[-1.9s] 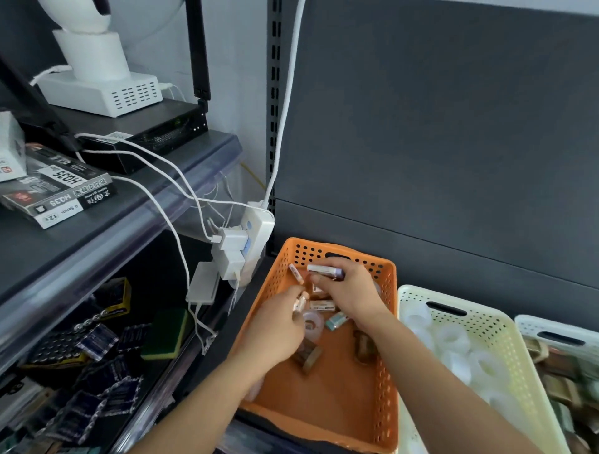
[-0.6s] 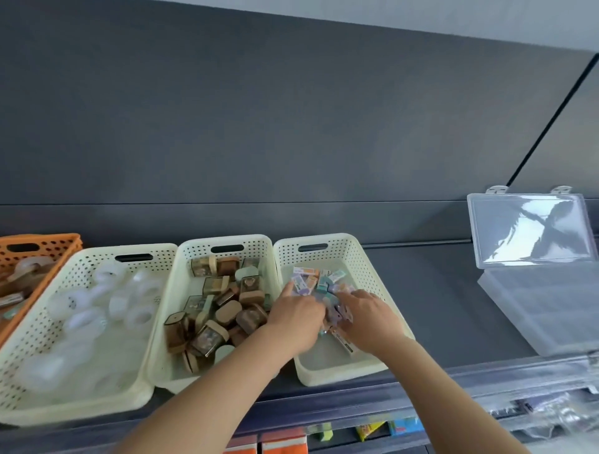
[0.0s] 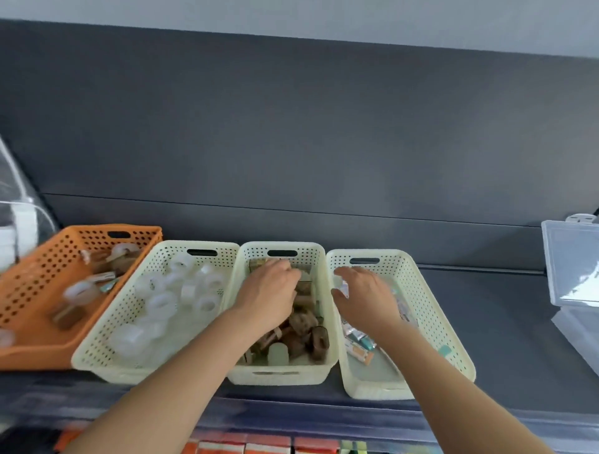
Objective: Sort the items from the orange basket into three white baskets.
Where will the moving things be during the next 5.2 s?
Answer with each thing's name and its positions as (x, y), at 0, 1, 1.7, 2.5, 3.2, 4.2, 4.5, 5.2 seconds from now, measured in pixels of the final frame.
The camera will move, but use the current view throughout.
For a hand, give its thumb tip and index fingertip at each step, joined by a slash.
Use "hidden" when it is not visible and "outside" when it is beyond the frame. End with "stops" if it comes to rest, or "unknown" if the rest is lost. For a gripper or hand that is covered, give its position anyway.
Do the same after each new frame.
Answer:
brown pencil sharpener: (67, 315) (64, 317) (110, 274) (244, 277) hidden hidden hidden hidden
brown pencil sharpener: hidden hidden (139, 257) (267, 288) hidden hidden hidden hidden
clear tape roll: (81, 292) (81, 292) (81, 292) (81, 292) (81, 292) (100, 277) (159, 267) hidden
clear tape roll: (5, 338) (5, 338) (5, 338) (5, 338) (5, 338) (88, 245) (151, 251) hidden
left hand: (297, 283)/(299, 273) (56, 329)/(52, 320) (111, 277)/(109, 253) (242, 298)/(251, 264) (89, 290)/(106, 286) (77, 259)/(78, 257) (132, 254)/(141, 247) (114, 249)/(126, 241)
right hand: (334, 283)/(334, 265) (94, 293)/(101, 286) (126, 264)/(129, 245) (268, 291)/(263, 272) (159, 273)/(160, 262) (104, 249)/(109, 249) (166, 256)/(170, 254) (136, 254)/(138, 250)

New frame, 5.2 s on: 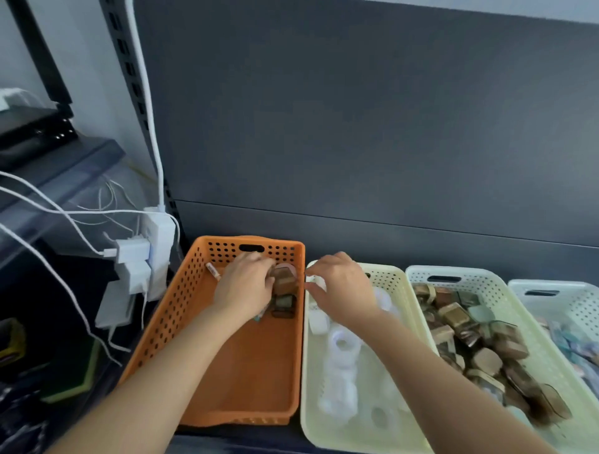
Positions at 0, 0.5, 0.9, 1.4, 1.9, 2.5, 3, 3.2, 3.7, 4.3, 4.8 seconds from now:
brown pencil sharpener: hidden (256, 269) (284, 233) (447, 297) (463, 333) hidden hidden hidden hidden hidden hidden
brown pencil sharpener: (285, 278) (275, 270) (320, 240) (480, 303) (494, 331) hidden hidden hidden hidden hidden hidden
clear tape roll: (263, 273) (263, 273) (263, 273) (263, 273) (263, 273) (263, 273) (263, 273) (254, 273) (254, 266) (359, 319) hidden
clear tape roll: hidden hidden hidden (296, 280) (296, 280) hidden hidden hidden (272, 272) (373, 307) (377, 363)
left hand: (273, 273)/(280, 261) (262, 279)/(257, 261) (291, 241)/(290, 218) (446, 298)/(446, 277) (462, 342)/(451, 317) (304, 295)/(314, 282) (231, 290)/(246, 266) (247, 282)/(258, 267) (253, 265)/(255, 264) (354, 312)/(349, 308) (371, 360)/(367, 326)
right hand: (306, 281)/(305, 275) (278, 270)/(277, 263) (308, 244)/(316, 224) (468, 311)/(472, 286) (496, 337)/(485, 318) (346, 310)/(338, 292) (277, 287)/(273, 280) (275, 276)/(272, 276) (278, 265)/(274, 263) (381, 328)/(369, 317) (374, 372)/(373, 362)

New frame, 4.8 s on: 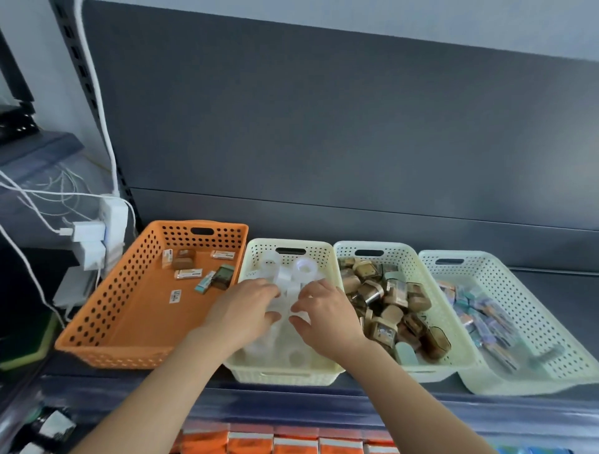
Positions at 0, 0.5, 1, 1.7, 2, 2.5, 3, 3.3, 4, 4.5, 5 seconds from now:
brown pencil sharpener: (184, 259) (184, 259) (197, 247) (217, 227) (290, 233) (398, 299) (416, 312) (398, 319) hidden hidden hidden
green pencil sharpener: (223, 277) (223, 277) (227, 259) (234, 232) (313, 244) (432, 304) (448, 319) (422, 324) hidden hidden hidden
left hand: (285, 307)/(286, 283) (195, 279)/(195, 279) (177, 262)/(193, 251) (220, 225)/(217, 203) (292, 234)/(292, 209) (405, 299)/(407, 267) (426, 313)/(428, 283) (412, 333)/(409, 293) (233, 270)/(238, 251) (184, 285)/(190, 257) (184, 265)/(183, 262)
right hand: (291, 319)/(291, 313) (231, 263)/(232, 266) (210, 273)/(211, 266) (222, 234)/(228, 220) (300, 243)/(311, 228) (426, 308)/(426, 280) (437, 325)/(434, 285) (417, 333)/(412, 304) (266, 272)/(263, 254) (214, 280)/(222, 260) (200, 287)/(214, 252)

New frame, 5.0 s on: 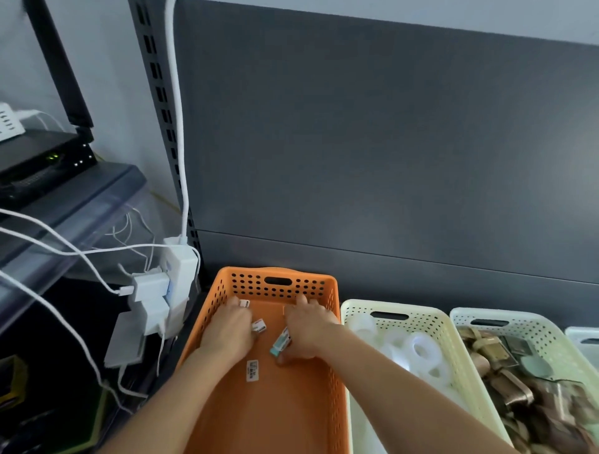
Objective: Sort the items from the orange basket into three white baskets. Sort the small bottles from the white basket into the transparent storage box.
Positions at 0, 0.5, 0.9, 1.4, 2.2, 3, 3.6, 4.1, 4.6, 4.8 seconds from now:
white perforated basket: (585, 344) (585, 344) (585, 344) (585, 344) (585, 344) outside outside outside outside outside
bunch of small labelled bottles: (256, 326) (254, 315) (354, 298) outside outside hidden hidden hidden hidden hidden
teal and orange capped bottle pair: (281, 343) (279, 327) (392, 303) outside outside hidden hidden hidden hidden hidden
left hand: (256, 323)/(253, 317) (246, 322)/(258, 304) (358, 296)/(351, 270) outside outside outside outside outside outside outside
right hand: (279, 358)/(290, 306) (280, 326)/(283, 320) (377, 305)/(378, 292) outside outside outside outside outside outside outside

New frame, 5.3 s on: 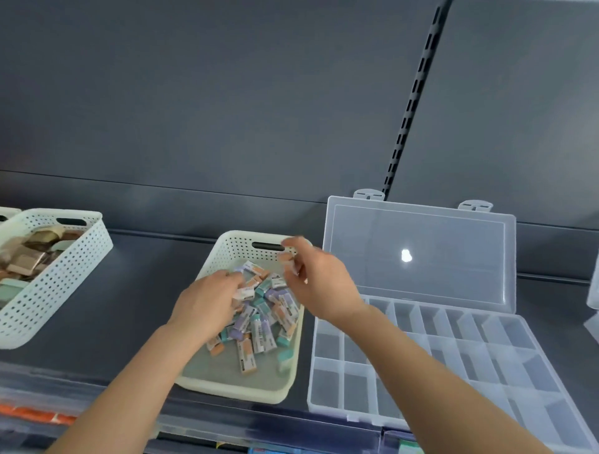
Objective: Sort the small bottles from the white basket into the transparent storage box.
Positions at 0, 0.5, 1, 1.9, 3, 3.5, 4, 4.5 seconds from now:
small orange-capped bottle: (238, 301) (337, 297) (338, 311) stops
small orange-capped bottle: (289, 262) (362, 302) (356, 312) stops
small teal-capped bottle: hidden hidden hidden hidden (270, 358) (346, 281) (404, 289) (390, 309)
small teal-capped bottle: hidden hidden hidden hidden (319, 299) (380, 270) (424, 281) (411, 315)
left hand: (234, 294)/(247, 283) (335, 287)/(337, 284) (340, 293)/(346, 294) (249, 338)/(265, 316) (284, 376)/(278, 354) (351, 286)/(344, 269) (413, 286)/(416, 273) (393, 301)/(395, 299)
right hand: (288, 265)/(282, 254) (363, 297)/(361, 294) (357, 312)/(357, 311) (273, 359)/(289, 347) (321, 291)/(324, 283) (393, 275)/(386, 272) (421, 287)/(420, 286) (408, 306)/(410, 301)

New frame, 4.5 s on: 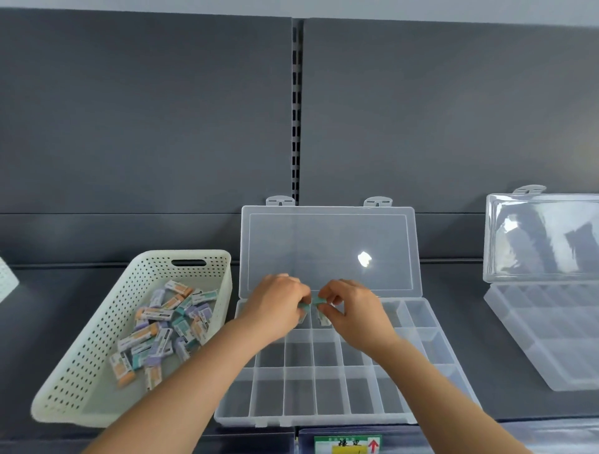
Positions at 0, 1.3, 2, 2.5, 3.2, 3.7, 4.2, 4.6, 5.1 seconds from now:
small purple-capped bottle: hidden hidden (148, 325) (133, 311) (350, 305) (350, 315) stops
small purple-capped bottle: hidden hidden hidden hidden (379, 301) (376, 314) stops
left hand: (306, 301)/(309, 299) (215, 295)/(220, 289) (145, 322)/(146, 320) (127, 309)/(131, 309) (347, 300)/(346, 295) (348, 302)/(350, 302) (353, 303)/(347, 291) (201, 329)/(205, 326) (109, 370)/(123, 364)
right hand: (320, 304)/(322, 298) (246, 311)/(253, 300) (174, 332)/(186, 323) (176, 340)/(160, 332) (378, 297)/(373, 292) (378, 307)/(369, 307) (370, 312)/(364, 296) (265, 325)/(258, 315) (151, 388)/(154, 369)

